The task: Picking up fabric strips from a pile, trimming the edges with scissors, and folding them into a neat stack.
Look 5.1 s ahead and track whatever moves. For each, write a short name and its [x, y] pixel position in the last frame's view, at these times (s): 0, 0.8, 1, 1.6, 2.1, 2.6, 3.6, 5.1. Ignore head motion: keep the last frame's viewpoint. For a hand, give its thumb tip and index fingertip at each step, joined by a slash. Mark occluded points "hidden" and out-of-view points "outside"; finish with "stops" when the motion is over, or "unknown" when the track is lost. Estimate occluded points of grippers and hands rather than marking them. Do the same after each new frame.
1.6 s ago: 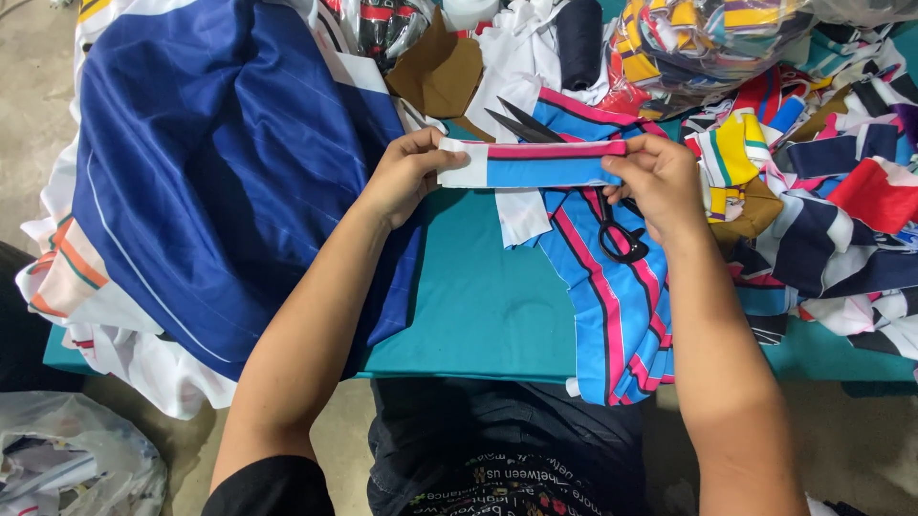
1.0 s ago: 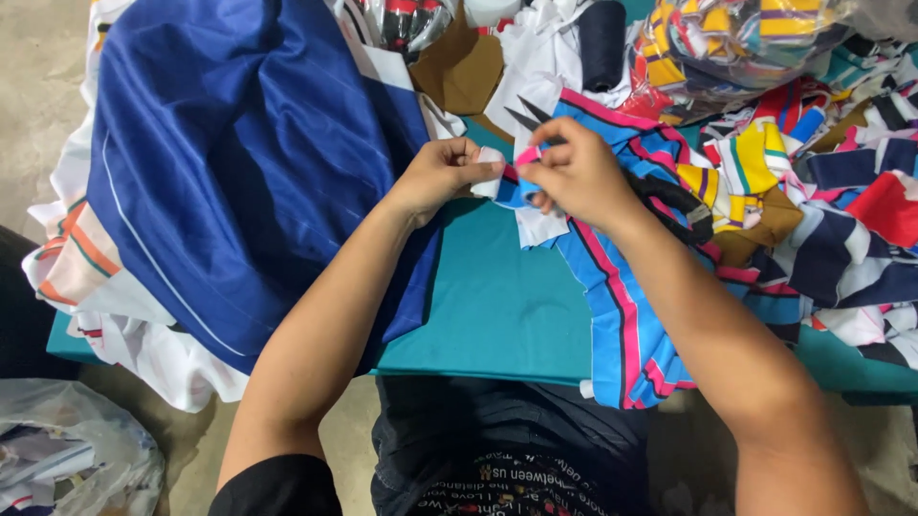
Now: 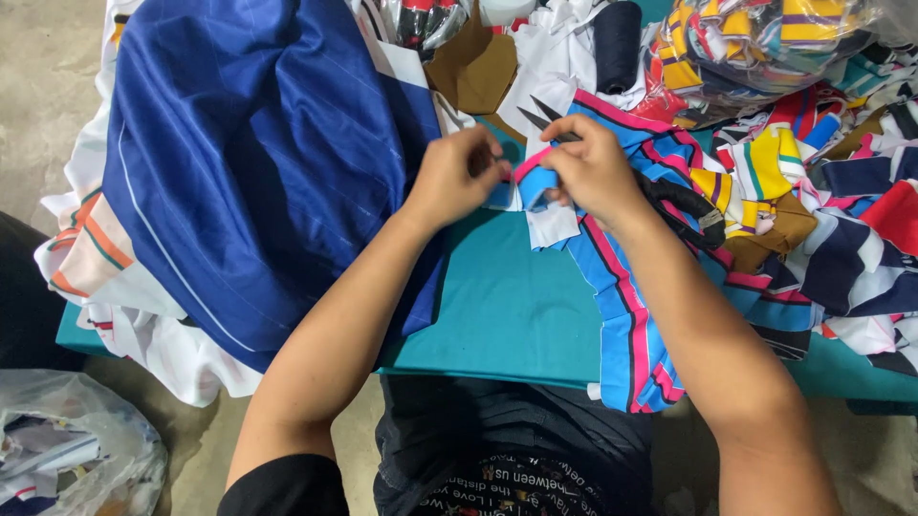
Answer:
blue, pink and white fabric strip: [528, 178] [562, 182] [557, 179] [556, 185] [554, 185] [552, 186] [557, 166] [562, 147]
left hand: [505, 167]/[498, 158] [524, 193]/[500, 184] [516, 185]/[499, 185] [523, 193]/[499, 185] [513, 191]/[499, 186] [508, 181]/[493, 180] [485, 161]/[491, 143] [495, 141]/[500, 140]
right hand: [547, 159]/[543, 140] [611, 167]/[600, 149] [612, 166]/[601, 149] [614, 166]/[600, 150] [614, 166]/[600, 150] [613, 166]/[599, 150] [637, 164]/[626, 150] [648, 143]/[638, 130]

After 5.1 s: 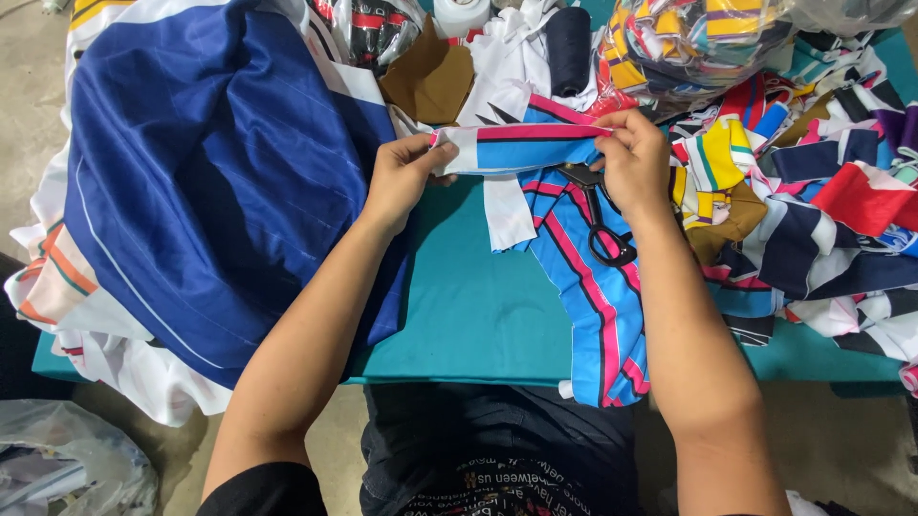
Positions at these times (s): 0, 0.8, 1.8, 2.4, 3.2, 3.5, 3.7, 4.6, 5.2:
blue, pink and white fabric strip: [519, 149] [526, 159] [514, 167] [500, 183] [489, 189] [490, 189] [495, 194] [508, 198] [510, 197]
left hand: [453, 148]/[458, 147] [461, 150]/[459, 155] [458, 156]/[462, 158] [484, 172]/[486, 173] [495, 191]/[493, 183] [489, 190]/[490, 182] [492, 192]/[501, 185] [494, 187]/[491, 177] [488, 186]/[497, 174]
right hand: [603, 141]/[592, 128] [605, 135]/[598, 116] [571, 143]/[575, 111] [516, 172]/[521, 150] [509, 187]/[509, 179] [504, 190]/[514, 172] [500, 197]/[495, 171] [491, 193]/[496, 177] [495, 195]/[506, 186]

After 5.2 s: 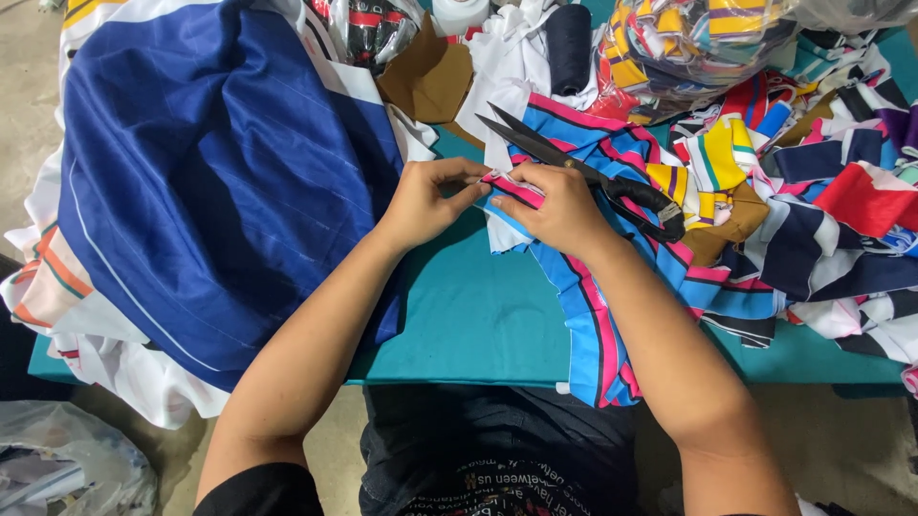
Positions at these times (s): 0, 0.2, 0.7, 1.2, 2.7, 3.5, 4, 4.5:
blue, pink and white fabric strip: [508, 196] [507, 195] [477, 185] [494, 193] [491, 198] [490, 200] [491, 196] [494, 204]
left hand: [485, 186]/[495, 173] [483, 188]/[489, 179] [471, 173]/[474, 170] [488, 192]/[494, 186] [478, 206]/[485, 200] [476, 205]/[482, 193] [473, 195]/[481, 189] [492, 207]/[496, 209]
right hand: [493, 194]/[504, 186] [490, 196]/[503, 193] [487, 195]/[489, 171] [478, 213]/[484, 184] [500, 199]/[502, 190] [506, 200]/[499, 191] [508, 196]/[501, 188] [502, 190]/[500, 183]

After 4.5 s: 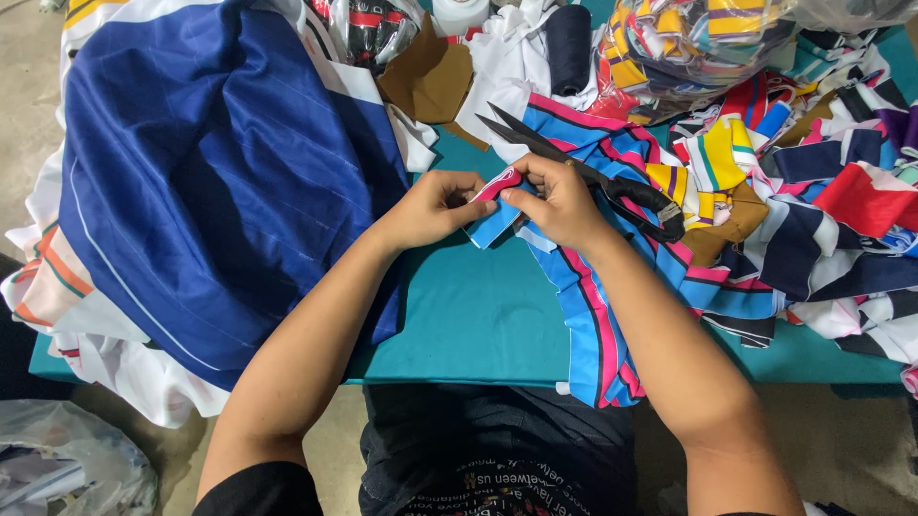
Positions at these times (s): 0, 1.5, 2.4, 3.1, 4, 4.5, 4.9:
blue, pink and white fabric strip: [495, 205] [480, 198] [481, 209] [497, 195] [504, 188] [501, 193] [499, 194]
left hand: [492, 208]/[497, 211] [485, 178]/[493, 198] [479, 209]/[484, 204] [489, 204]/[480, 186] [487, 204]/[483, 186] [483, 198]/[482, 192] [482, 198]/[487, 184]
right hand: [503, 192]/[500, 185] [498, 194]/[485, 187] [496, 200]/[490, 186] [501, 197]/[496, 180] [499, 195]/[499, 180] [494, 206]/[491, 186] [494, 210]/[493, 184]

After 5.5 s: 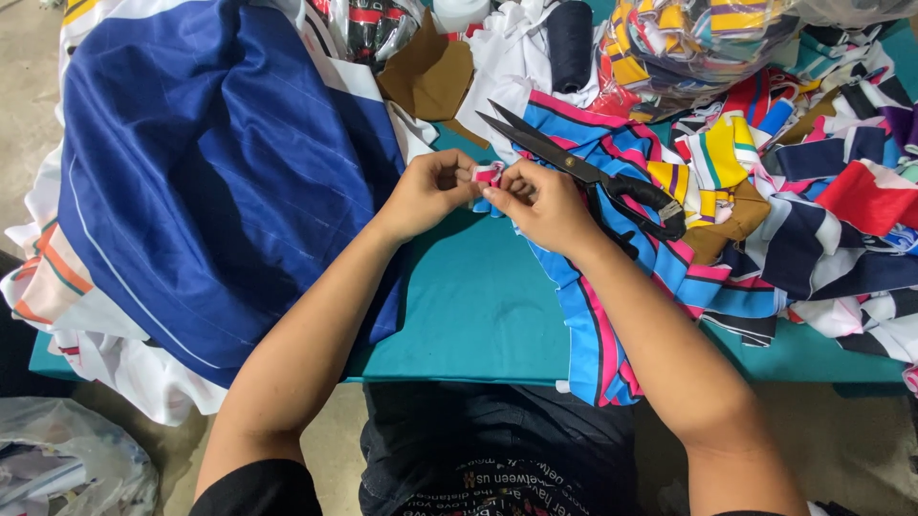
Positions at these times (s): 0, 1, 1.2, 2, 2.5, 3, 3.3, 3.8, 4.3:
right hand: [488, 192]/[503, 191] [507, 181]/[509, 154] [498, 188]/[503, 158] [499, 189]/[499, 162] [497, 198]/[494, 182] [495, 190]/[495, 176] [491, 184]/[494, 167] [493, 184]/[488, 168] [494, 183]/[486, 165]

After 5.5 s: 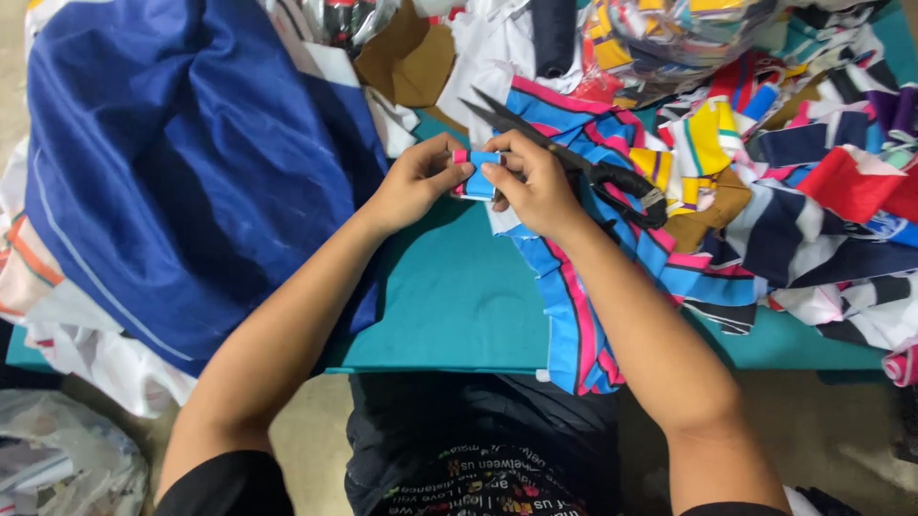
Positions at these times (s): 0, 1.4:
blue, pink and white fabric strip: [478, 173] [496, 144]
left hand: [471, 167]/[472, 171] [500, 135]/[501, 143]
right hand: [482, 167]/[480, 154] [501, 148]/[494, 137]

